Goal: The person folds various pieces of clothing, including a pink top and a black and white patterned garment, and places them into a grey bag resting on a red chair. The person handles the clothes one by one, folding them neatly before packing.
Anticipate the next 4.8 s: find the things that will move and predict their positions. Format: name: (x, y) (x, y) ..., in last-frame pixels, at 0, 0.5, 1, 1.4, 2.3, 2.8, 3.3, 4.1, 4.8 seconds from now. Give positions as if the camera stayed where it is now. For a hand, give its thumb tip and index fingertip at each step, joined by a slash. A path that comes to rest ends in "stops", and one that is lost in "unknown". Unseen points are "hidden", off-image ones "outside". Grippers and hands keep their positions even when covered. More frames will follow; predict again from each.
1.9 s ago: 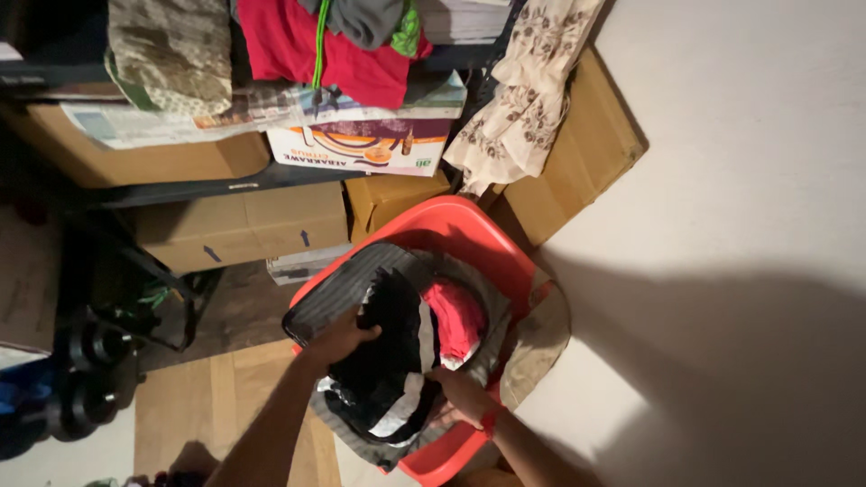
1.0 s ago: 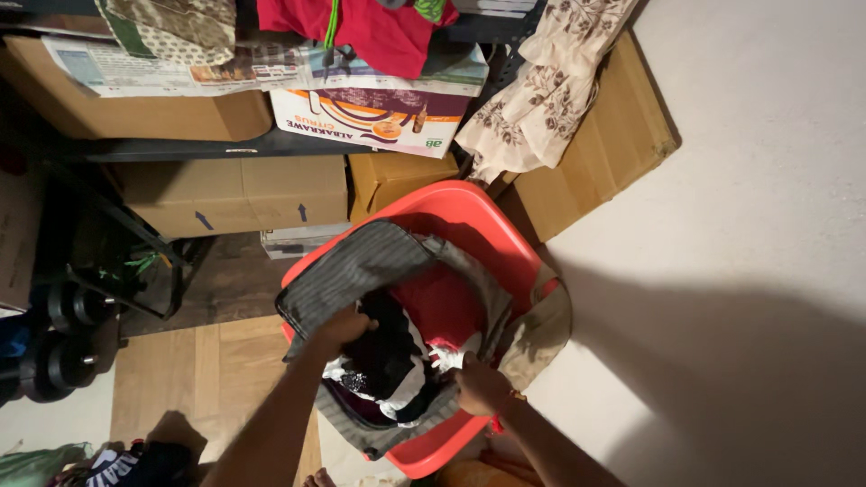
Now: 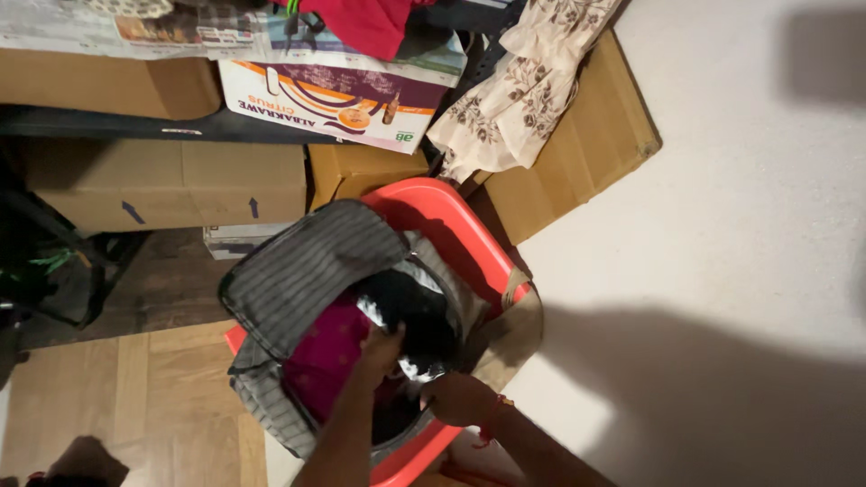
black and white patterned garment: (409, 318) (407, 312) (417, 302) (435, 299) (405, 301) stops
magenta dotted garment: (329, 358) (329, 358) (341, 359) (348, 354) (309, 356) (320, 363) (325, 382) (339, 358) (328, 379)
left hand: (399, 334)/(385, 319) (369, 352)/(372, 335) (339, 366)/(337, 330) (325, 363)/(327, 332) (276, 316)/(274, 316) (313, 349)/(318, 310) (326, 332)/(325, 321) (343, 355)/(334, 316) (322, 349)/(314, 309)
right hand: (434, 404)/(427, 407) (408, 362)/(399, 354) (389, 330)/(372, 314) (406, 314)/(384, 301) (335, 358)/(335, 315) (332, 361)/(341, 307) (336, 379)/(347, 342) (365, 357)/(362, 322) (356, 355)/(374, 309)

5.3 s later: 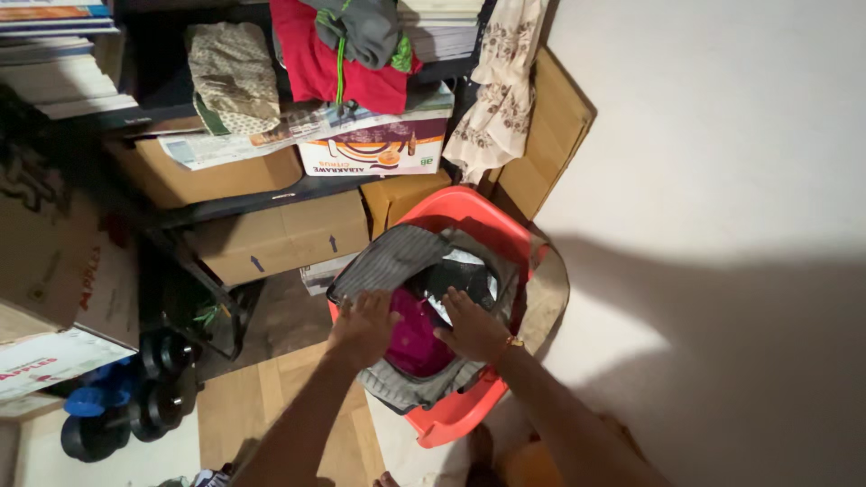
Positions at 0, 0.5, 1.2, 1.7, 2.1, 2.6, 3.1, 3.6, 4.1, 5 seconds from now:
left hand: (397, 317)/(385, 293) (375, 330)/(350, 291) (391, 401)/(349, 370) outside/(333, 475) outside outside outside outside outside outside
right hand: (438, 333)/(448, 297) (418, 324)/(432, 276) (449, 376)/(443, 321) (431, 457)/(409, 400) outside/(370, 466) outside outside outside outside outside

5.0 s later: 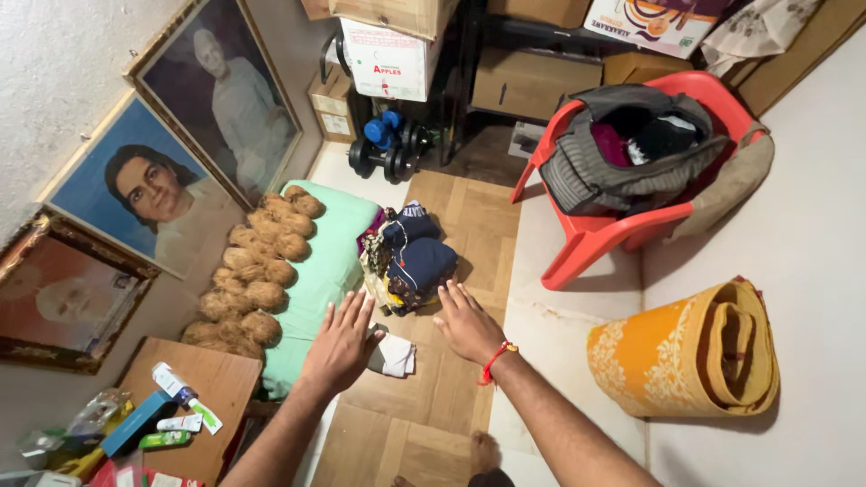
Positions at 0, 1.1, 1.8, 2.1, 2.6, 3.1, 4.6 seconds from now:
olive and white garment: (388, 353) (388, 353) (388, 353) (398, 363) (398, 367) (393, 345) (557, 323)
left hand: (382, 333)/(369, 296) (383, 320)/(374, 295) (385, 360)/(378, 341) (393, 369)/(375, 348) (392, 368)/(381, 362) (380, 340)/(378, 331) (496, 268)/(499, 259)
right hand: (437, 319)/(444, 287) (414, 335)/(417, 306) (409, 365)/(412, 343) (406, 372)/(413, 347) (409, 374)/(415, 362) (407, 346)/(413, 336) (571, 298)/(572, 277)

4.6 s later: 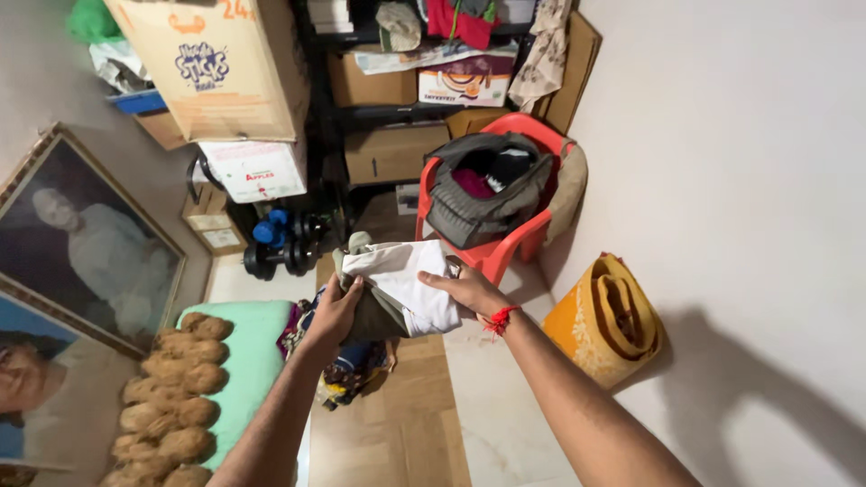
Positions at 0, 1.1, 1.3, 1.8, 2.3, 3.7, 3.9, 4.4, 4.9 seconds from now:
olive and white garment: (395, 288) (513, 218) (503, 197) (474, 158) (476, 149) (513, 111) (500, 112) (471, 106) (465, 103)
left hand: (360, 279)/(364, 273) (465, 221)/(447, 216) (463, 208)/(445, 203) (449, 178)/(437, 168) (451, 181)/(435, 164) (470, 163)/(453, 155) (461, 161)/(445, 159) (445, 149)/(432, 149) (447, 147)/(433, 142)
right hand: (423, 277)/(429, 266) (515, 228)/(524, 223) (514, 212)/(524, 207) (495, 184)/(513, 181) (495, 184)/(503, 184) (507, 152)/(510, 151) (500, 151)/(504, 149) (483, 142)/(489, 141) (486, 141)/(495, 142)

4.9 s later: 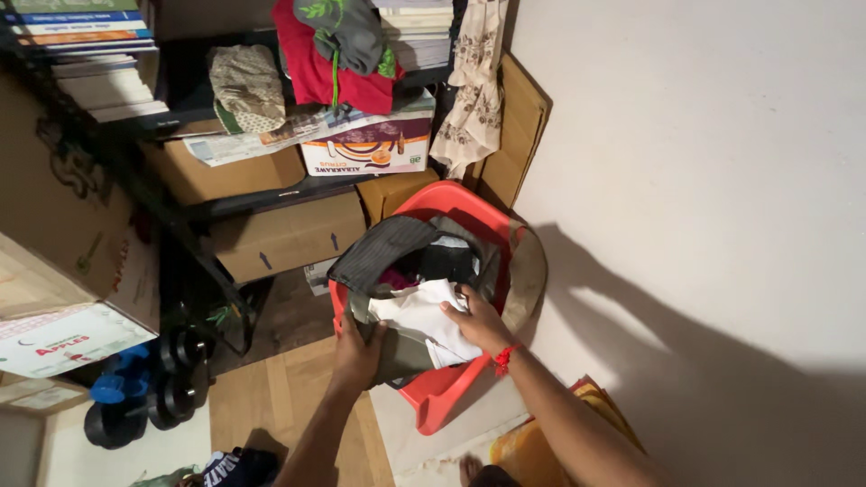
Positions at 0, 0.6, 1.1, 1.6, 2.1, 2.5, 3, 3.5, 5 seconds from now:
olive and white garment: (413, 331) (428, 313) (450, 292) (446, 298) (435, 328) (429, 313) (425, 301) (426, 282) (413, 298)
left hand: (384, 323)/(360, 309) (400, 312)/(387, 318) (423, 300)/(411, 304) (417, 301)/(416, 314) (421, 339)/(409, 332) (420, 336)/(406, 320) (421, 324)/(410, 322) (418, 301)/(419, 309) (422, 308)/(408, 286)
right hand: (443, 305)/(452, 290) (455, 286)/(459, 277) (465, 254)/(473, 248) (463, 261)/(470, 261) (457, 301)/(459, 286) (458, 294)/(454, 270) (442, 263)/(446, 259) (438, 261)/(434, 266) (423, 302)/(434, 283)

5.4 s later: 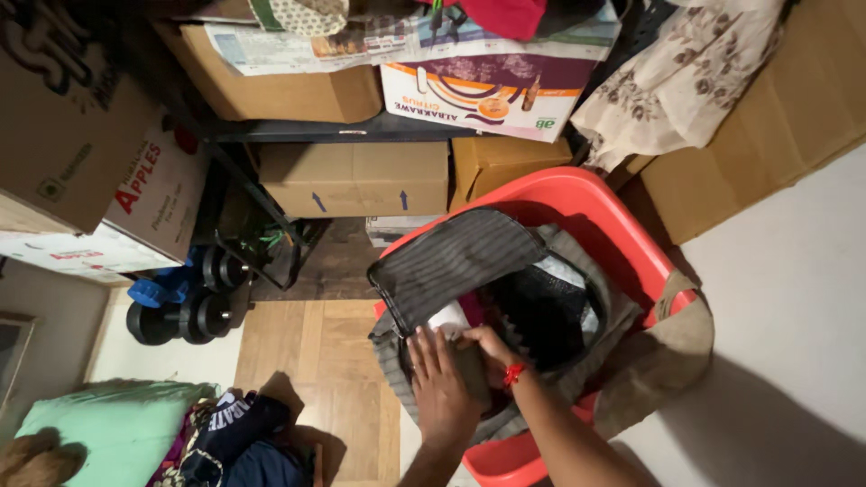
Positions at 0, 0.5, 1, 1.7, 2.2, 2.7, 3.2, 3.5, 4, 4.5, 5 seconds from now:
olive and white garment: (453, 345) (445, 336) (444, 326) (452, 342) (451, 410) stops
left hand: (473, 394)/(436, 327) (436, 357)/(423, 326) (437, 351)/(439, 320) (438, 356)/(441, 326) (436, 413)/(430, 342) (395, 424)/(383, 356) outside/(344, 438) outside outside outside outside
right hand: (463, 332)/(453, 340) (449, 342)/(452, 325) (451, 365)/(441, 334) (453, 396)/(435, 364) (493, 375)/(469, 347) (487, 406)/(462, 370) outside/(444, 445) outside/(394, 476) outside/(341, 486) outside/(361, 463) outside/(370, 485)

